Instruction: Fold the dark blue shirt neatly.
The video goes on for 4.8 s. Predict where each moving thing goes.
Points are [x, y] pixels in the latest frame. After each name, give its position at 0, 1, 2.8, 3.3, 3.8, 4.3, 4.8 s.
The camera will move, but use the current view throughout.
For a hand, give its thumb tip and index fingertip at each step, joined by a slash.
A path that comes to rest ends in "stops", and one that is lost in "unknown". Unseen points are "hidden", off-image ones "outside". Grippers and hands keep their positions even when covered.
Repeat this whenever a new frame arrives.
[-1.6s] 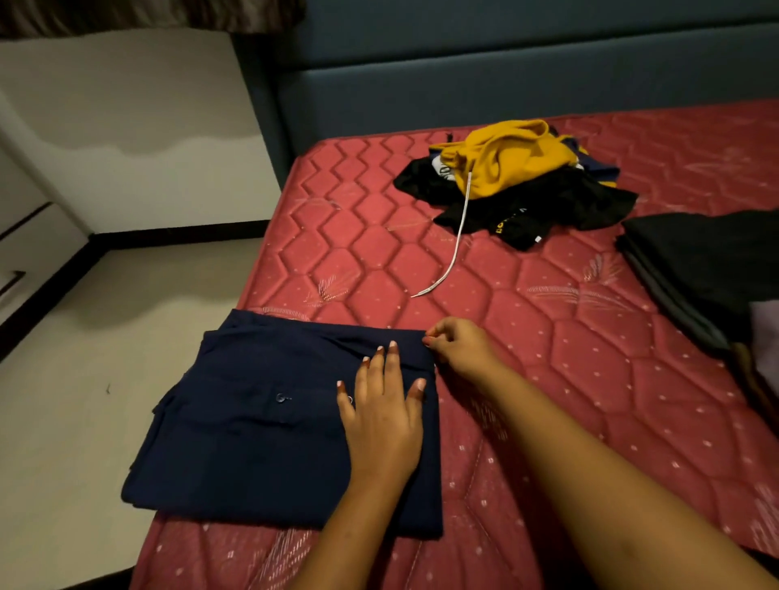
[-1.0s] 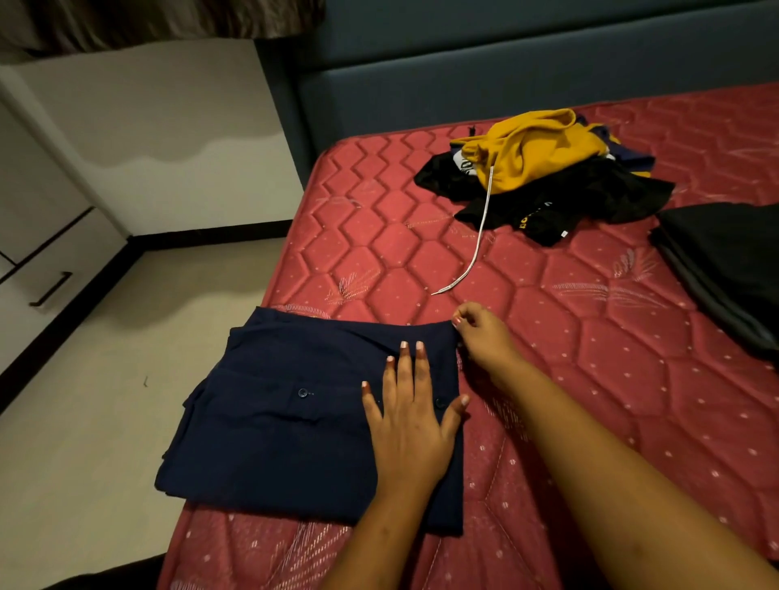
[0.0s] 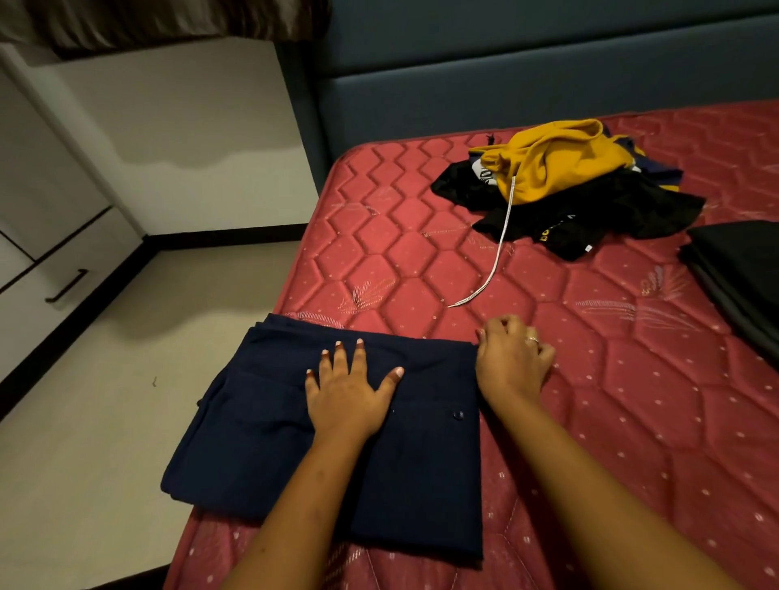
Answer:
dark blue collared shirt: [338, 435] [336, 441] hidden [285, 375] [428, 422] [435, 416] [437, 422]
left hand: [397, 369]/[357, 337] [323, 362]/[308, 330] unknown
right hand: [487, 334]/[487, 329] [437, 341]/[467, 312] outside [350, 229]/[360, 173] [423, 394]/[432, 354] [401, 381]/[394, 349] [561, 341]/[609, 326]

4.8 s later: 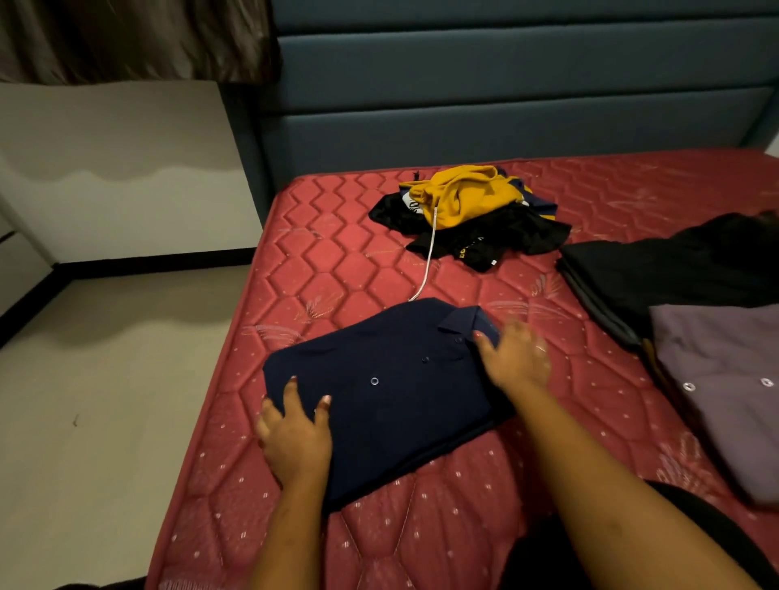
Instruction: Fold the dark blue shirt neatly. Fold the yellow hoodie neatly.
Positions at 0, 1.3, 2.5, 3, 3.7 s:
dark blue collared shirt: [389, 392] outside outside outside outside
left hand: [327, 399]/[292, 380] [664, 339]/[648, 300] outside/[757, 367] [552, 262]/[525, 222] [400, 255]/[385, 221]
right hand: [475, 328]/[509, 316] outside outside [651, 258]/[674, 231] [444, 229]/[432, 189]

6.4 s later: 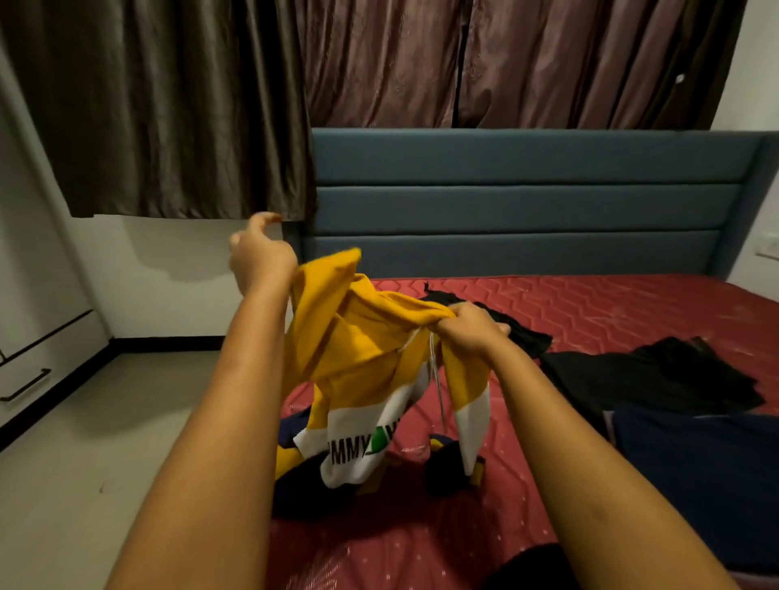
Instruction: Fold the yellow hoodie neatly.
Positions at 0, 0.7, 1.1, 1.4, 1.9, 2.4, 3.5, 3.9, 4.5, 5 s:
yellow, white and navy hoodie: [363, 377] [393, 368] [371, 355] [369, 352] [400, 346] [380, 422] [418, 356] [400, 433] [396, 412] [382, 412]
left hand: [282, 234]/[278, 218] [396, 261]/[399, 258] unknown
right hand: [425, 319]/[442, 339] [412, 330]/[399, 318] [403, 288]/[403, 317] [434, 314]/[421, 305] [488, 292]/[487, 287] [427, 421]/[427, 403] [528, 407]/[521, 405] [542, 488]/[549, 486] [534, 429]/[536, 423] [444, 435]/[444, 412]

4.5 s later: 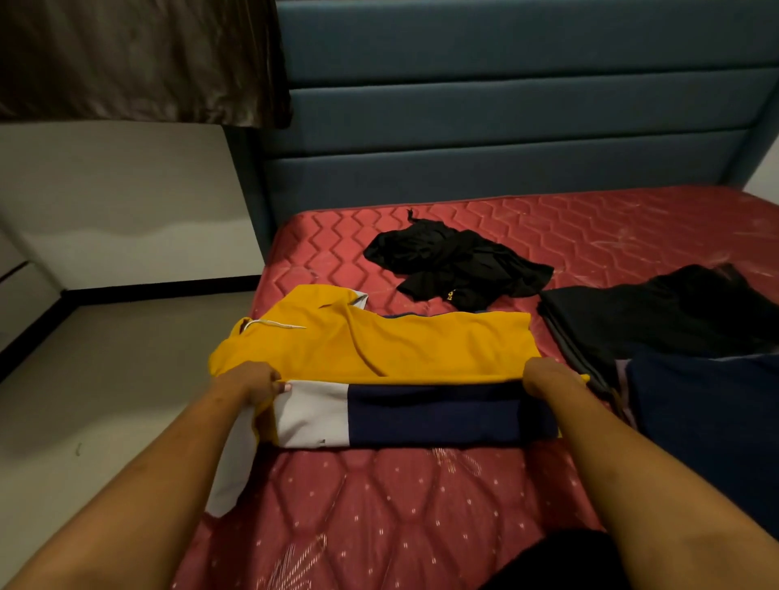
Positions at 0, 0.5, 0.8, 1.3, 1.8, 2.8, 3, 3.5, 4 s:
yellow, white and navy hoodie: [377, 371] [362, 366] [368, 370] [374, 369] [401, 395] [348, 375] [351, 379] [329, 375] hidden
left hand: [290, 381]/[273, 393] [424, 405]/[415, 374] [441, 426]/[423, 384] [452, 427]/[460, 395] [372, 495]/[355, 437] [233, 398]/[195, 388] [249, 412]/[219, 399] [202, 389]/[189, 384] unknown
right hand: [537, 387]/[538, 378] [433, 396]/[433, 368] [487, 388]/[496, 368] [564, 406]/[561, 364] [428, 432]/[414, 415] [283, 369]/[306, 341] [250, 386]/[280, 378] [212, 343]/[213, 358] unknown

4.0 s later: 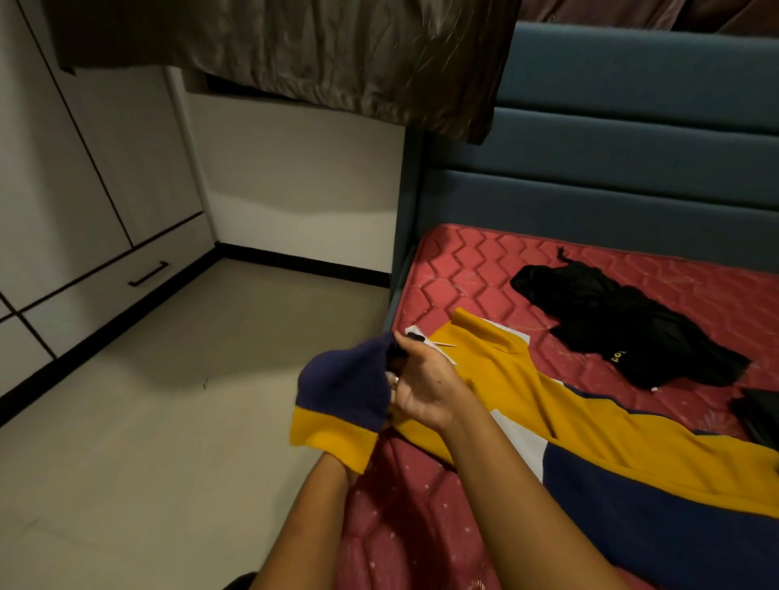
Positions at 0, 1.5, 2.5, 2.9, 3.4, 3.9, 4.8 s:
yellow, white and navy hoodie: hidden [577, 454] [562, 452] [566, 452] [576, 448] [563, 440] [561, 446]

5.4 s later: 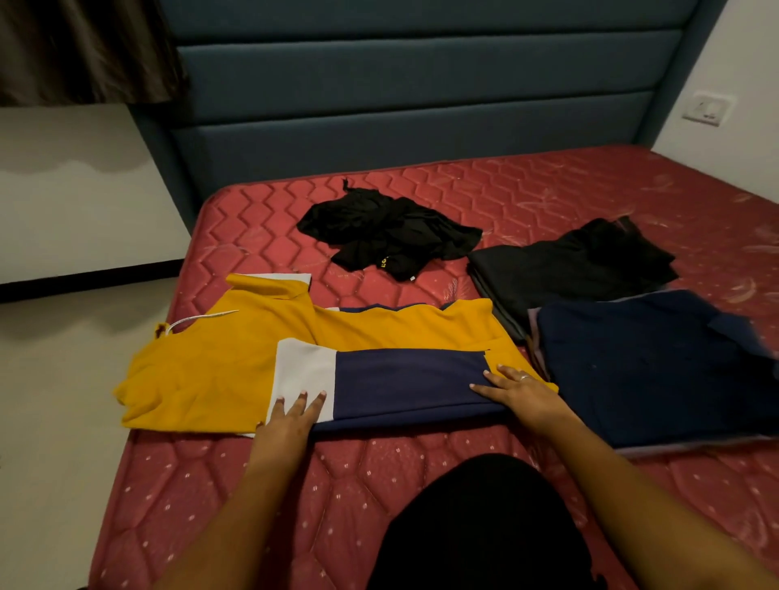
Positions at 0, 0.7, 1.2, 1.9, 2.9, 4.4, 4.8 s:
yellow, white and navy hoodie: [329, 365] [320, 396] [307, 398] [311, 395] [319, 401] [325, 401] [349, 389]
left hand: [292, 432]/[320, 387] [164, 480]/[134, 451] [125, 482]/[115, 479] [347, 498]/[352, 473] [373, 494]/[383, 481] [363, 387]/[363, 368] [382, 364]/[367, 324]
right hand: [514, 397]/[474, 374] [302, 446]/[271, 420] [196, 505]/[201, 456] [513, 413]/[535, 386] [552, 418]/[564, 427] [435, 369]/[419, 330] [446, 327]/[440, 305]

